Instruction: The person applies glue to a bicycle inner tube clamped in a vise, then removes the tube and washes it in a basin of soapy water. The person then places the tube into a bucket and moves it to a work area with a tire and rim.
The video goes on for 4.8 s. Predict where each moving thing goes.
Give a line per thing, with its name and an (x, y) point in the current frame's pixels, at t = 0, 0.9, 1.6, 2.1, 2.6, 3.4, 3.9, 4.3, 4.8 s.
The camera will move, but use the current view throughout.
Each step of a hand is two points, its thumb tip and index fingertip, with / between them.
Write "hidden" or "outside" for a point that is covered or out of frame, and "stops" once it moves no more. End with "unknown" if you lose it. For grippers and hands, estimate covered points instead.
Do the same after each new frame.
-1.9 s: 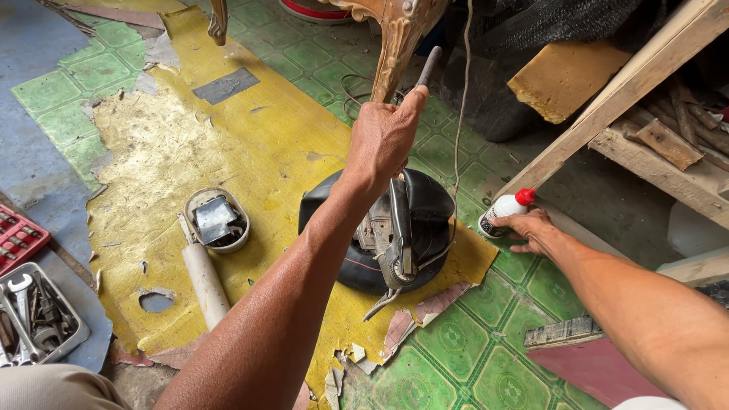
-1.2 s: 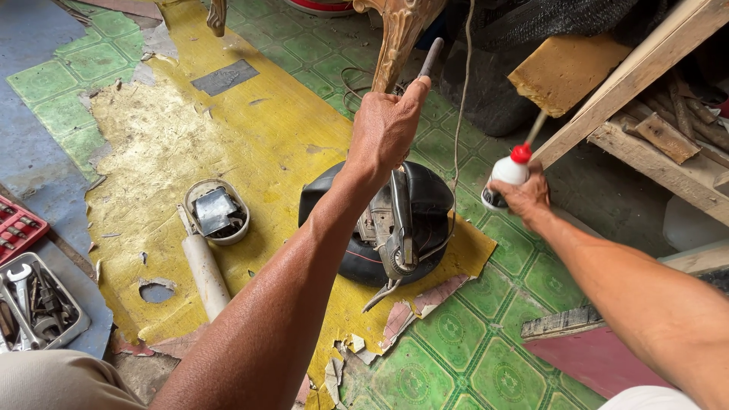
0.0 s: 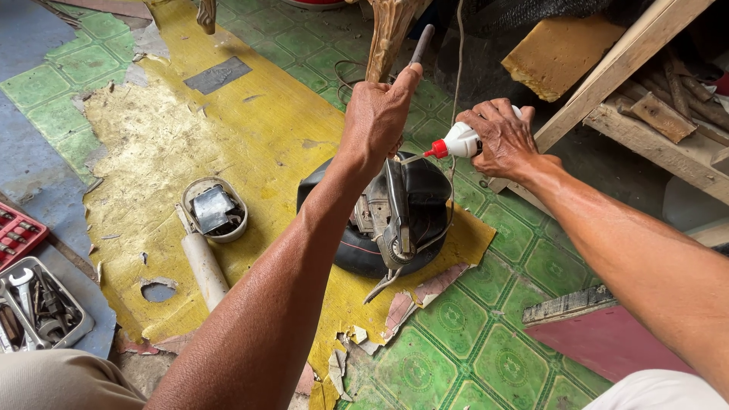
white squeeze bottle with red cap: (469, 138) (466, 146) (506, 199) (501, 205) (487, 182) stops
metal vise handle bar: (415, 63) (415, 62) (415, 64) (416, 67) (417, 77) (426, 85) (423, 81) stops
left hand: (416, 64)/(395, 119) (416, 65)/(393, 116) (418, 65)/(396, 116) (411, 79)/(388, 133) (414, 95)/(395, 129) (403, 113)/(404, 112) (400, 117)/(405, 101) (398, 118)/(402, 105) (398, 112)/(398, 108)
right hand: (481, 153)/(459, 125) (477, 165)/(461, 133) (492, 209)/(504, 194) (476, 231)/(485, 250) (404, 70)/(411, 100) (418, 73)/(421, 98) (421, 54)/(431, 84) (422, 45)/(423, 68) (422, 42)/(419, 68)

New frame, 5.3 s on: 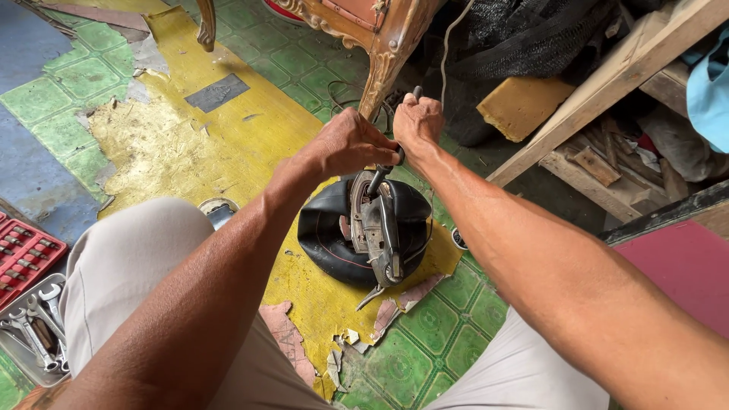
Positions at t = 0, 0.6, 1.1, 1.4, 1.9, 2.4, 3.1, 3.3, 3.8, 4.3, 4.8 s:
left hand: (392, 161)/(392, 148) (391, 160)/(394, 149) (389, 160)/(390, 147) (390, 160)/(390, 147) (393, 159)/(393, 154) (396, 157)/(393, 155) (391, 172)/(392, 159) (392, 171)/(388, 170) (392, 165)/(389, 159) (395, 166)/(387, 123) (394, 166)/(388, 124)
right hand: (411, 91)/(402, 112) (421, 196)/(417, 204) (435, 229)/(431, 231) (433, 144)/(424, 148) (405, 136)/(406, 135) (406, 126)/(405, 135) (399, 128)/(398, 138) (399, 125)/(398, 135) (397, 118)/(408, 126) stops

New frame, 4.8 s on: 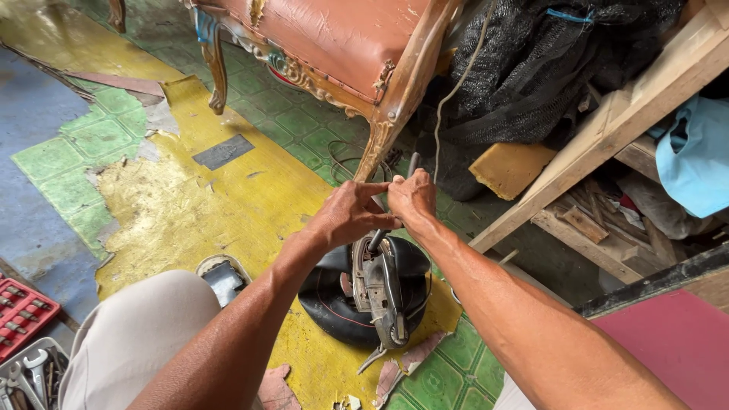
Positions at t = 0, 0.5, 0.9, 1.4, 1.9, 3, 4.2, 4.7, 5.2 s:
left hand: (396, 226)/(388, 185) (396, 226)/(391, 188) (397, 228)/(390, 190) (398, 227)/(392, 188) (398, 227)/(391, 189) (395, 225)/(388, 186) (393, 224)/(384, 186) (397, 225)/(392, 186) (403, 196)/(391, 188)
right hand: (396, 177)/(406, 182) (399, 181)/(406, 184) (396, 181)/(407, 184) (397, 182)/(407, 184) (398, 182)/(407, 185) (398, 181)/(405, 184) (391, 181)/(400, 182) (394, 181)/(403, 181) (421, 167)/(413, 188)

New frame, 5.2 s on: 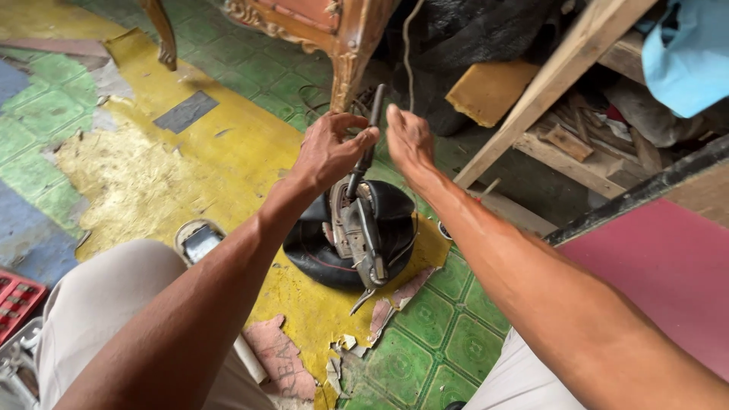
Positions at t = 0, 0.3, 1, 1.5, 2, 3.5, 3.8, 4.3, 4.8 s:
white squeeze bottle with red cap: (444, 229) (444, 229) (456, 216) (432, 196) (425, 182) (466, 219) (459, 224) stops
metal vise handle bar: (374, 125) (371, 116) (369, 112) (371, 115) (374, 115) (374, 113) (374, 113) (376, 117) (374, 102)
left hand: (373, 135)/(362, 128) (393, 130)/(384, 102) (374, 131)/(383, 101) (376, 133)/(384, 103) (383, 131)/(389, 102) (382, 127)/(387, 98) (384, 114)/(373, 106) (383, 108)/(380, 94) (374, 105)/(379, 79)
right hand: (390, 101)/(386, 126) (446, 181)/(453, 196) (436, 221)/(465, 205) (435, 216)/(424, 183) (438, 201)/(420, 171) (454, 219)/(473, 214) (410, 123)/(402, 139) (379, 108)/(372, 121) (375, 88)/(365, 95)

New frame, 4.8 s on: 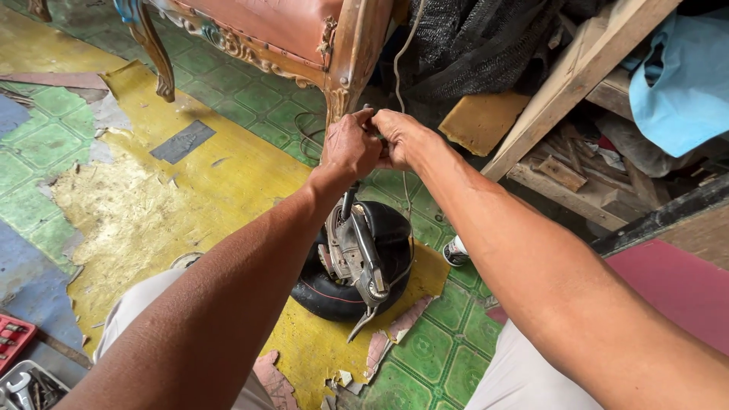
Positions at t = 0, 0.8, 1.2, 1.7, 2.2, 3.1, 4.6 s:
metal vise handle bar: (367, 134) (365, 133) (366, 141) (368, 150) stops
left hand: (367, 138)/(371, 111) (367, 134)/(372, 107) (366, 151)/(371, 119) (370, 157)/(366, 128) (371, 152)/(364, 146) (364, 124)/(369, 141) (364, 114)/(373, 145)
right hand: (367, 121)/(358, 128) (369, 118)/(364, 128) (374, 131)/(365, 143) (371, 138)/(369, 153) (363, 133)/(363, 150) (368, 133)/(362, 148) (372, 136)/(365, 157)

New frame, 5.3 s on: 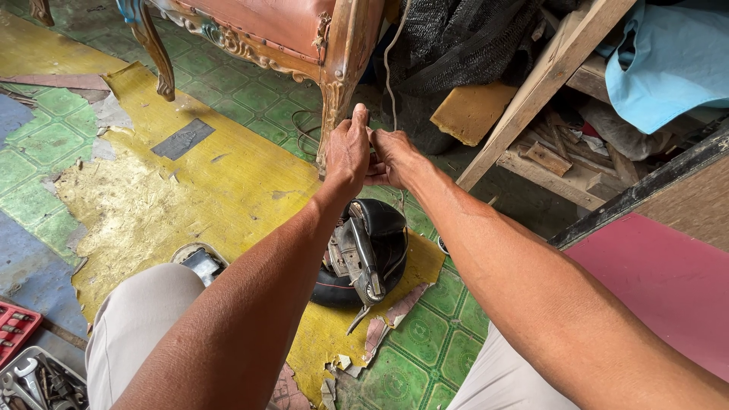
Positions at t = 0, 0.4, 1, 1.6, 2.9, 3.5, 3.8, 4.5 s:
metal vise handle bar: (364, 141) (365, 141) (365, 142) (366, 139) (365, 139) (362, 166) (367, 170) (377, 180)
left hand: (358, 105)/(366, 134) (358, 105)/(367, 136) (358, 104)/(368, 135) (351, 99)/(367, 134) (377, 132)/(365, 110) (358, 170)/(357, 171) (349, 178)/(349, 182) (370, 191)/(356, 185)
right hand: (365, 126)/(361, 149) (365, 125)/(362, 150) (366, 127)/(361, 148) (347, 133)/(342, 153) (342, 153)/(350, 162) (341, 162)/(351, 176) (350, 180)/(357, 200) (364, 194)/(370, 213)

